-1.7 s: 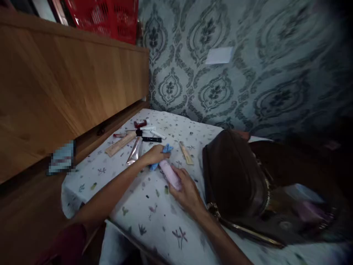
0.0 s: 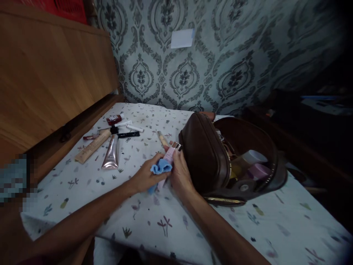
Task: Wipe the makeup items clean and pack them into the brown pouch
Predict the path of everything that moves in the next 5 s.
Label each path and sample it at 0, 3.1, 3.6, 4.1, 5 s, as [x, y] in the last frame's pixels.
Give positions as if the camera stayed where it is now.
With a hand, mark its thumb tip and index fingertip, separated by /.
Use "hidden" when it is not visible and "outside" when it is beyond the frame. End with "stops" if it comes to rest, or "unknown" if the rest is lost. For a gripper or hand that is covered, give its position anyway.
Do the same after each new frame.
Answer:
pink tube with silver cap: [168, 160] [184, 184] [176, 178] outside [254, 120]
blue cleaning cloth: [160, 171] hidden hidden [223, 222] [220, 192]
right hand: [176, 148]/[168, 144] [187, 203]/[184, 175] [180, 209]/[177, 179] outside/[318, 192] [254, 125]/[253, 122]

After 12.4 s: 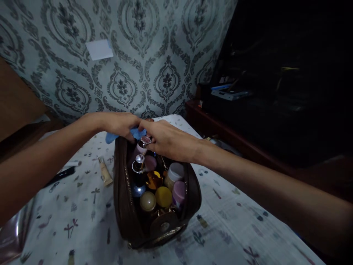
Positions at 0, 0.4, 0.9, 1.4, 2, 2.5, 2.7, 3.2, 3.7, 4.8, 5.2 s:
blue cleaning cloth: [121, 135] [123, 128] [123, 130] [122, 129] [103, 132] [75, 190] [60, 218] [53, 235] [52, 236] hidden hidden
left hand: [134, 138]/[141, 133] [134, 129]/[135, 127] [136, 130]/[133, 127] [136, 129]/[133, 128] [116, 125]/[114, 125] [93, 165]/[88, 170] [78, 184]/[71, 197] [60, 207]/[51, 229] [63, 207]/[53, 228] unknown
right hand: [151, 144]/[139, 138] [148, 141]/[142, 141] [149, 141]/[145, 142] [151, 141]/[146, 141] [157, 131]/[146, 136] [157, 137]/[148, 127] [162, 143]/[154, 132] [175, 151]/[164, 147] [148, 145]/[139, 147] [134, 144]/[135, 138] [142, 121]/[149, 137]

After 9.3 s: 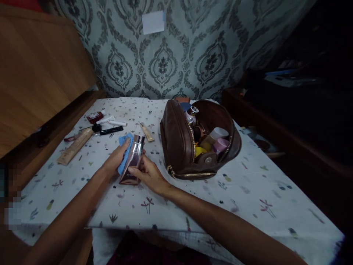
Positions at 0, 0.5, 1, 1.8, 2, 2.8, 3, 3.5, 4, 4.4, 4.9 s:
blue cleaning cloth: [126, 152] [129, 147] [119, 149] [109, 137] [104, 139] [120, 145] [125, 148] [121, 152] [118, 153] [118, 152] [112, 152]
shiny rose-gold metallic tube: [133, 159] [143, 149] [131, 158] [132, 151] [133, 144] [132, 143] [135, 139] [127, 146] [128, 146] [128, 145] [123, 145]
left hand: [130, 137]/[140, 148] [139, 153]/[142, 145] [125, 160]/[131, 149] [111, 138]/[112, 140] [106, 130]/[110, 134] [123, 136]/[125, 141] [136, 145]/[139, 151] [128, 139]/[129, 140] [126, 138]/[127, 141] [123, 137]/[125, 140] [118, 137]/[124, 139]
right hand: [128, 168]/[131, 161] [134, 158]/[141, 154] [141, 150]/[144, 146] [138, 155]/[146, 149] [143, 150]/[151, 147] [141, 151]/[145, 156] [139, 153]/[147, 154] [137, 163]/[143, 159] [138, 162]/[142, 155] [134, 160]/[140, 155] [130, 154]/[136, 158]

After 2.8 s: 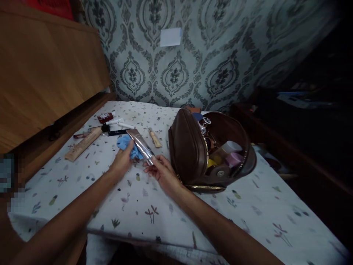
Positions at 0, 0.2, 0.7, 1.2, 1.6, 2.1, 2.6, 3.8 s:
blue cleaning cloth: [130, 147] [135, 151] [130, 154] [127, 155] [126, 154] [121, 154] [123, 154] hidden
shiny rose-gold metallic tube: [141, 146] [145, 143] [137, 148] [136, 149] [136, 148] [130, 148] [135, 148] [139, 151]
left hand: [134, 138]/[134, 144] [147, 149]/[148, 155] [139, 143]/[138, 143] [137, 141]/[136, 144] [134, 139]/[134, 143] [130, 139]/[134, 142] [130, 139]/[134, 144] unknown
right hand: [152, 156]/[154, 161] [149, 158]/[155, 159] [145, 167]/[152, 164] [145, 166]/[150, 160] [143, 164]/[148, 160] [141, 158]/[144, 163] [140, 162]/[147, 160] [147, 167]/[154, 161]

